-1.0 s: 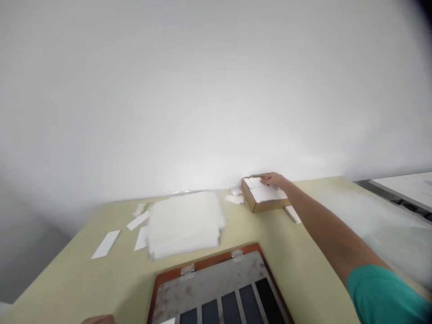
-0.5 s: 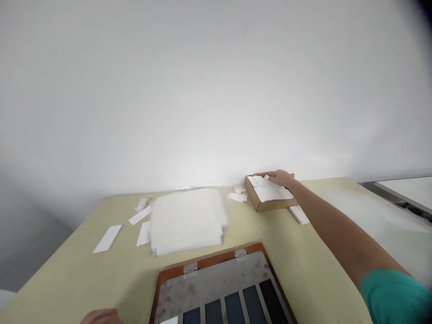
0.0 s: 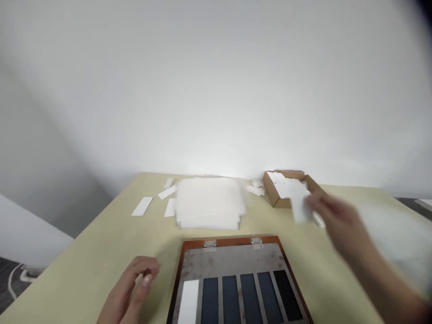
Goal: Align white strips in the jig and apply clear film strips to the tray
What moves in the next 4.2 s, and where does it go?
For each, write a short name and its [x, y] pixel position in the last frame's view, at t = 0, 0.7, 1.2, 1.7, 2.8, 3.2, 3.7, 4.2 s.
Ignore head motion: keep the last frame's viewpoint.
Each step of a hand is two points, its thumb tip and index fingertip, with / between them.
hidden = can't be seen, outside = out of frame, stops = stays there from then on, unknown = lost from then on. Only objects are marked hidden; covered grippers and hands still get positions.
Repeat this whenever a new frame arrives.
stack of white strips: [301, 206] [264, 303] [265, 304] [266, 322] [217, 318] [217, 311] [216, 311] [238, 313]
left hand: [149, 283]/[155, 273] [250, 315]/[279, 321] [251, 314]/[272, 295] [253, 321]/[265, 295] outside/[237, 279] outside/[235, 279] outside/[235, 277] outside/[257, 283]
right hand: [306, 200]/[304, 211] [273, 313]/[275, 320] [270, 308]/[274, 319] [282, 301]/[276, 308] [274, 283]/[275, 301] [274, 286]/[279, 307] stops

